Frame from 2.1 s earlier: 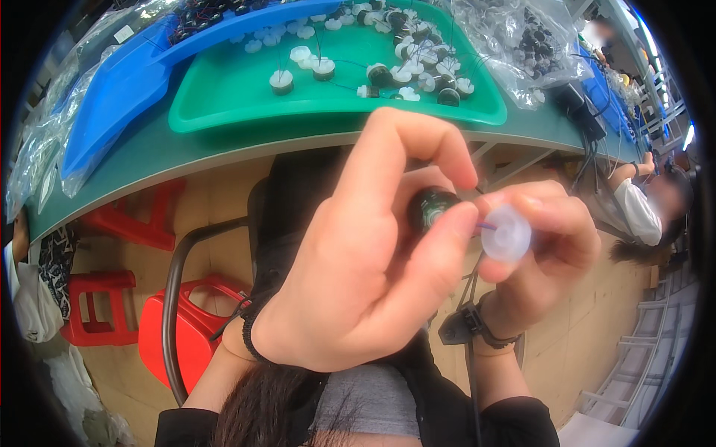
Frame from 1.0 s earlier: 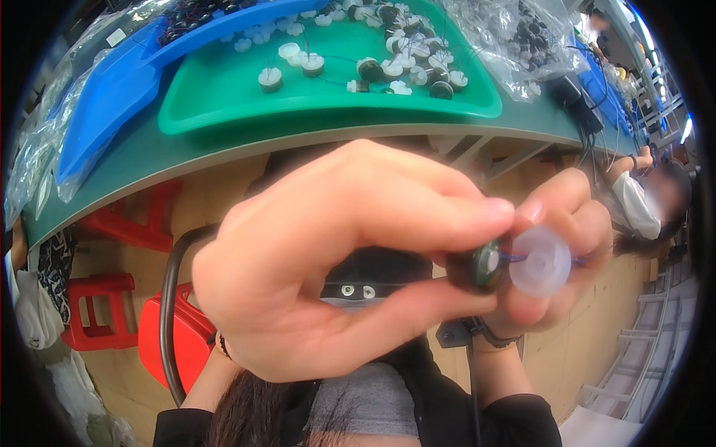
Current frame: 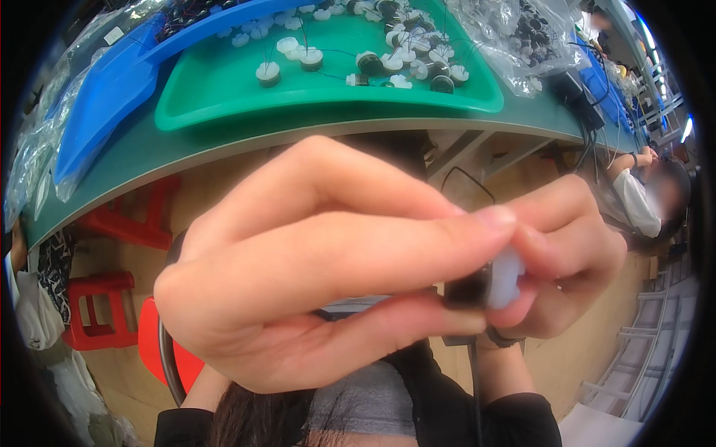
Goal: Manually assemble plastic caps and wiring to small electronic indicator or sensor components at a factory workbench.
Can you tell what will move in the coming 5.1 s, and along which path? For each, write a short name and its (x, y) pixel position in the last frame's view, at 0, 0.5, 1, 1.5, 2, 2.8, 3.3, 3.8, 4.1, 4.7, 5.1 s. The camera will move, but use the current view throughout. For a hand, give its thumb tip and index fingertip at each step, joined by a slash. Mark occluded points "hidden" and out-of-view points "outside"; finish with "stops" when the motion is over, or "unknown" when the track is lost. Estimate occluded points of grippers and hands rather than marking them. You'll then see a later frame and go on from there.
black round component with wires: (467, 288) (466, 281) (460, 278) (458, 272) (470, 234) (463, 264) (440, 230) (479, 207) (469, 205) (502, 220) (456, 233)
translucent white plastic cap: (505, 278) (507, 273) (494, 272) (482, 270) (499, 234) (477, 241) (453, 204) (509, 195) (497, 212) (486, 245) (443, 250)
left hand: (395, 314)/(411, 229) (418, 295)/(454, 227) (419, 295)/(434, 224) (455, 321)/(477, 224) (490, 288)/(488, 187) (486, 292)/(448, 216) (474, 268)/(426, 157) (466, 243)/(504, 139) (477, 244)/(492, 124) (449, 245)/(489, 178) (414, 264)/(452, 206)
right hand: (477, 339)/(503, 255) (470, 329)/(508, 257) (487, 304)/(510, 262) (473, 274)/(497, 255) (500, 257)/(613, 128) (455, 255)/(508, 216) (458, 230)/(473, 159) (531, 307)/(612, 83) (510, 241)/(573, 97) (465, 265)/(524, 182) (433, 268)/(471, 216)

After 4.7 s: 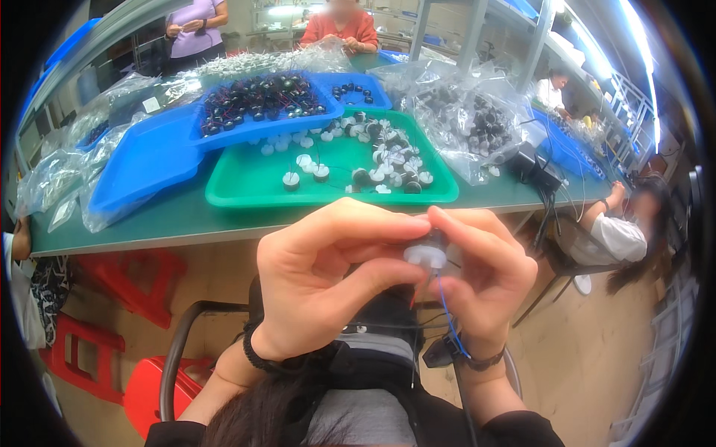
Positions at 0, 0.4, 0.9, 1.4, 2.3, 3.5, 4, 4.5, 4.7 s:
black round component with wires: (431, 241) (412, 263) (384, 271) (395, 281) (454, 147) hidden hidden hidden hidden
translucent white plastic cap: (425, 258) (406, 275) (383, 257) (395, 269) hidden hidden hidden hidden hidden
black round component with wires: hidden hidden hidden hidden hidden hidden hidden (288, 84) (309, 86)
left hand: (405, 264)/(413, 216) (389, 289)/(404, 243) (362, 256)/(379, 253) (391, 293)/(385, 253) (318, 211)/(322, 181) (257, 117)/(258, 111) (255, 95)/(275, 70) (282, 82)/(285, 78) (292, 87)/(302, 81)
right hand: (419, 278)/(438, 218) (403, 294)/(418, 250) (385, 276)/(395, 242) (395, 284)/(410, 258) (448, 167)/(456, 139) (276, 118)/(262, 120) (275, 162)/(273, 161) (299, 146)/(285, 145) (326, 128)/(315, 117)

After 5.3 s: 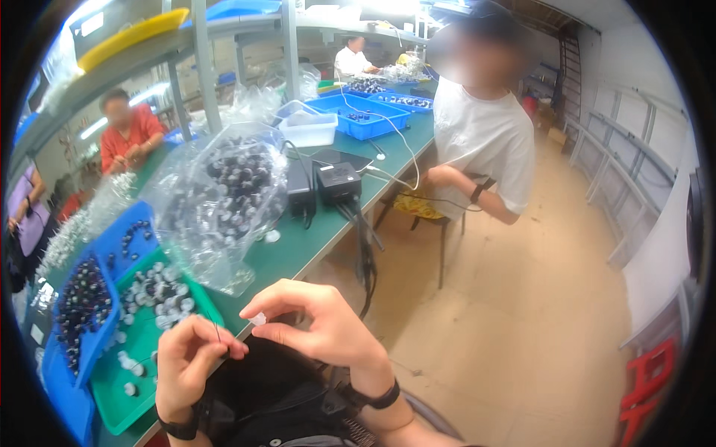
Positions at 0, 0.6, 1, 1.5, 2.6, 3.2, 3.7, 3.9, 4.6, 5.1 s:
black round component with wires: (223, 349) (202, 361) hidden hidden hidden hidden hidden hidden hidden hidden
translucent white plastic cap: (258, 320) (219, 269) (204, 302) (188, 360) outside outside outside outside outside outside
left hand: (223, 342)/(223, 343) (197, 355)/(205, 360) (53, 303)/(56, 300) (65, 329)/(68, 335) outside outside outside outside outside outside
right hand: (262, 327)/(252, 312) (239, 288)/(222, 268) (215, 310)/(199, 290) (195, 365)/(182, 350) outside outside outside outside outside outside

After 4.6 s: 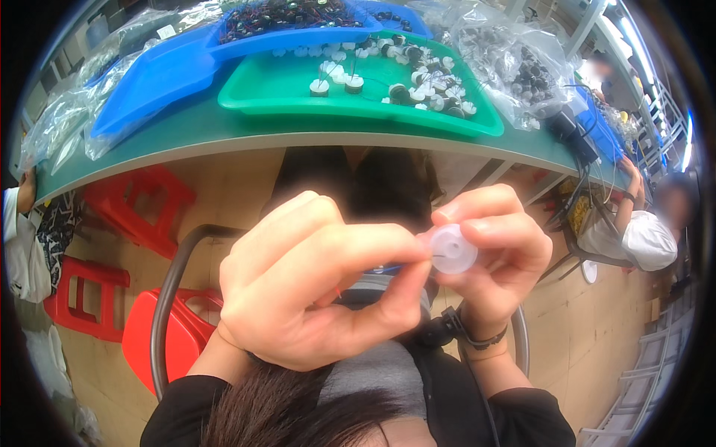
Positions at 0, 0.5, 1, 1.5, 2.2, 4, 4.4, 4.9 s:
translucent white plastic cap: (453, 249) (453, 256) (453, 259) (455, 260) (457, 260) (500, 144) (538, 178) (503, 188)
black component with blue, red and black wires: (386, 268) (373, 284) (368, 296) (372, 295) (402, 314) (485, 152) (445, 157) (474, 200)
left hand: (378, 263)/(389, 243) (398, 275)/(400, 254) (386, 273)/(399, 259) (384, 270)/(403, 260) (390, 265)/(411, 261) (466, 151)/(472, 151) (412, 152)/(425, 160) (438, 215)/(450, 182)
right hand: (426, 279)/(455, 224) (424, 285)/(461, 230) (420, 289)/(456, 236) (416, 307)/(460, 247) (413, 272)/(462, 248) (493, 163)/(497, 145) (543, 203)/(541, 154) (491, 226)/(508, 159)

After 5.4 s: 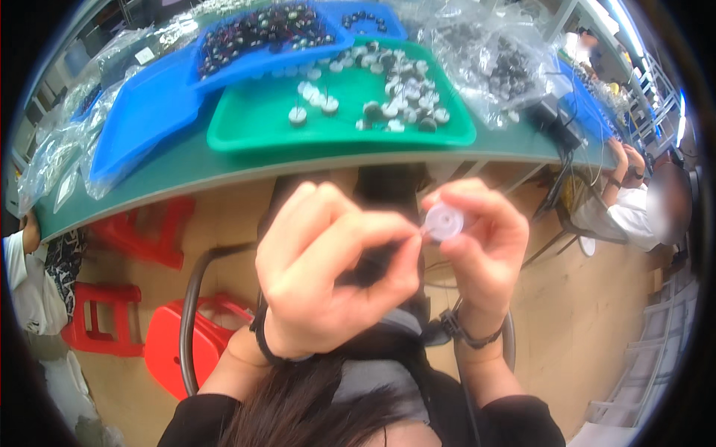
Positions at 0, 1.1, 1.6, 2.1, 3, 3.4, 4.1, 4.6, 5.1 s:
translucent white plastic cap: (443, 222) (437, 244) (435, 245) (437, 249) (441, 256) (439, 257) (430, 257) (428, 257) (442, 247)
black component with blue, red and black wires: (423, 232) (391, 262) (391, 263) (389, 264) (396, 277) (394, 280) (391, 278) (392, 279) (421, 255)
left hand: (397, 241)/(399, 232) (396, 263)/(395, 248) (393, 264)/(395, 249) (391, 264)/(394, 248) (383, 274)/(389, 258) (381, 276)/(387, 261) (379, 274)/(384, 259) (380, 274)/(385, 259) (392, 256)/(384, 250)
right hand: (435, 246)/(442, 195) (428, 269)/(436, 218) (427, 268)/(435, 220) unknown

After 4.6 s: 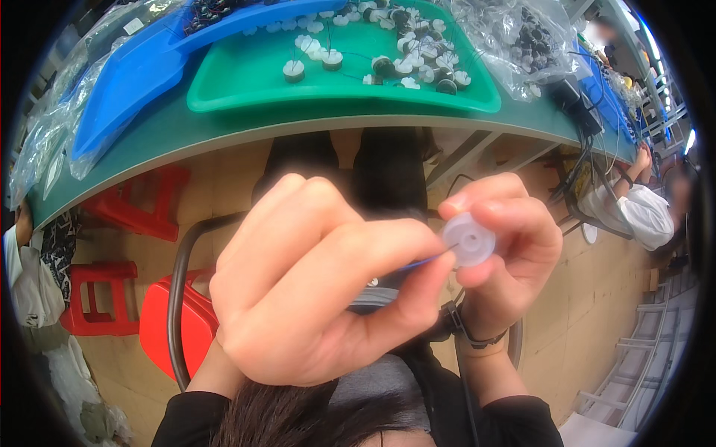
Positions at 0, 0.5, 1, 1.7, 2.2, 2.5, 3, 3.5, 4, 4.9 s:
translucent white plastic cap: (468, 240) (485, 227) (482, 227) (483, 230) (477, 231) (469, 228) (478, 229) (481, 231) (480, 241) (483, 235)
black component with blue, red and black wires: (415, 265) (454, 235) (468, 239) (465, 234) (458, 236) (452, 231) (454, 237) hidden hidden (470, 239)
left hand: (397, 256)/(408, 239) (415, 233)/(406, 224) (400, 230)/(411, 221) (404, 226)/(419, 220) (412, 233)/(420, 230) (409, 227)/(408, 223) (420, 242)/(422, 205) (405, 238)/(430, 231) (403, 247)/(421, 243) (439, 250)/(440, 233)
right hand: (462, 315)/(472, 209) (482, 288)/(491, 184) (477, 310)/(487, 187) (469, 319)/(485, 201) (445, 303)/(482, 209) (435, 280)/(474, 206) (451, 314)/(481, 211) (458, 324)/(482, 210) (452, 325)/(481, 210) (434, 339)/(475, 232)

